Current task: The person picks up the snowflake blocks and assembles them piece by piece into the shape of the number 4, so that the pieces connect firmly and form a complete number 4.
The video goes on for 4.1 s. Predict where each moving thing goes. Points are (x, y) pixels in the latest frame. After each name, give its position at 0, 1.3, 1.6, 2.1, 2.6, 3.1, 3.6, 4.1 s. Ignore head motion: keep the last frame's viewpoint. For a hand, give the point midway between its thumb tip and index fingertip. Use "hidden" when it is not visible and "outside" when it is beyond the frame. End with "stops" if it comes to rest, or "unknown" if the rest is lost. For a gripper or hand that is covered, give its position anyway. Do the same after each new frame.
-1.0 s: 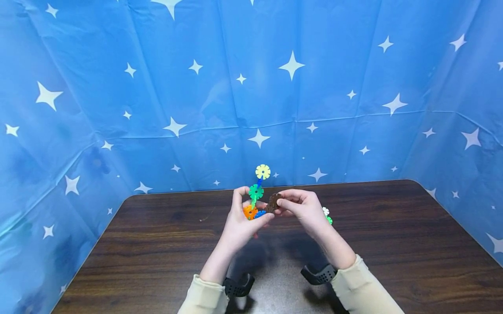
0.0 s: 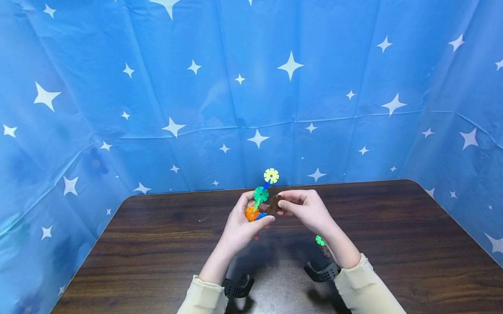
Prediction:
multicolored snowflake block assembly: (252, 212) (244, 208) (242, 202) (244, 199) (244, 201) stops
left hand: (262, 201) (248, 191) (245, 188) (245, 186) (251, 193) (251, 193) (252, 194) (258, 199)

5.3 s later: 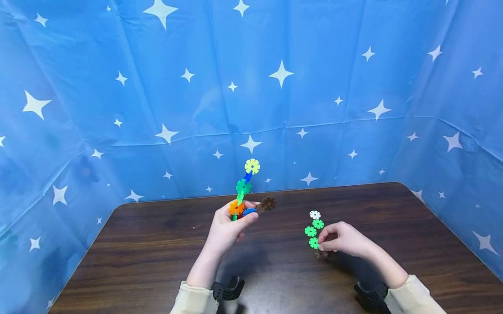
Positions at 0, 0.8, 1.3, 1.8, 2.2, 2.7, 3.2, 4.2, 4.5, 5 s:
brown snowflake block: (321, 254) (321, 250) (300, 213) (285, 196) (281, 198) (280, 204) stops
right hand: (308, 238) (313, 242) (293, 209) (280, 192) (276, 194) (277, 200) (279, 205) (296, 205) (314, 219) (314, 233)

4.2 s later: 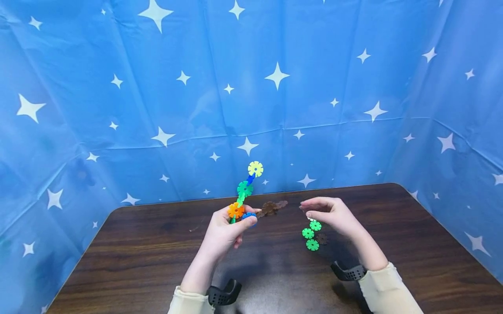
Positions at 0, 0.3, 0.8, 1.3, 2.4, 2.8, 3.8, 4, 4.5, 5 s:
brown snowflake block: (270, 208) (270, 209) (269, 210) (270, 209) (271, 212) (272, 212) (273, 214) stops
brown snowflake block: (321, 239) (321, 239) (322, 239) (321, 236) (296, 201) (294, 202) (292, 206) stops
right hand: (294, 205) (311, 218) (311, 232) (311, 227) (288, 196) (285, 197) (281, 201) (279, 203) (268, 211) (269, 210)

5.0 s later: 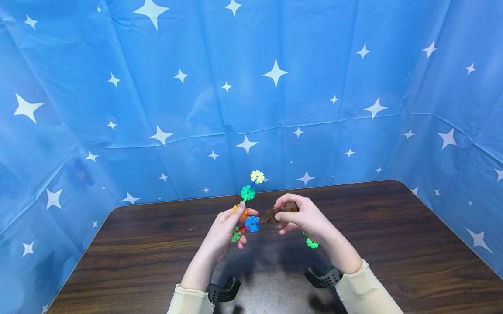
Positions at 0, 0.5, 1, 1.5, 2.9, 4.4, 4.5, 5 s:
multicolored snowflake block assembly: (241, 212) (243, 211) (246, 210) (248, 207) (253, 199) (247, 198) stops
brown snowflake block: (272, 215) (273, 215) (274, 213) (276, 211) (281, 206) (278, 207) stops
brown snowflake block: (281, 210) (283, 210) (284, 207) (286, 205) (290, 202) (287, 202) stops
brown snowflake block: (291, 208) (292, 207) (293, 206) (295, 205) (301, 201) (297, 202) stops
right hand: (268, 208) (269, 209) (270, 207) (272, 205) (276, 201) (274, 200) stops

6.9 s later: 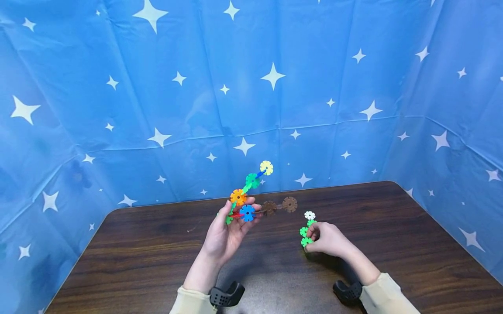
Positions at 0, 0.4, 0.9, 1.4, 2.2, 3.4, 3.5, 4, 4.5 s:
multicolored snowflake block assembly: (238, 197) (237, 197) (231, 195) (228, 194) (227, 193) (233, 197) stops
brown snowflake block: (270, 208) (268, 207) (263, 203) (261, 202) (259, 201) (262, 203) (261, 203) (263, 205) (264, 208)
brown snowflake block: (280, 207) (279, 206) (274, 201) (272, 199) (270, 198) (273, 201) (272, 201) hidden hidden
brown snowflake block: (290, 204) (289, 203) (284, 198) (282, 196) (281, 194) (283, 197) (283, 198) (286, 199) (289, 201)
green snowflake block: (307, 242) (300, 222) (279, 219) (268, 213) (265, 215) (266, 215) (265, 216) (266, 220) (267, 222)
left hand: (236, 196) (235, 195) (231, 194) (227, 193) (226, 192) (229, 194) stops
right hand: (298, 237) (289, 219) (271, 215) (262, 209) (258, 210) (260, 212) (261, 208) (262, 204) (259, 212)

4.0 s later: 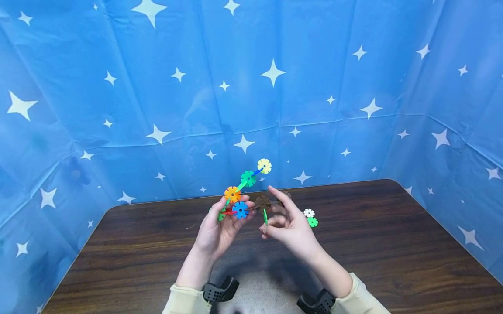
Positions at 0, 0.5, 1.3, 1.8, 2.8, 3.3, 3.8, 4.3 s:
green snowflake block: (313, 222) (313, 222) (313, 222) (313, 222) (314, 223) (301, 212) (270, 229) (270, 226)
right hand: (262, 201) (259, 210) (267, 202) (300, 209) (305, 217) (291, 206) (262, 222) (259, 220)

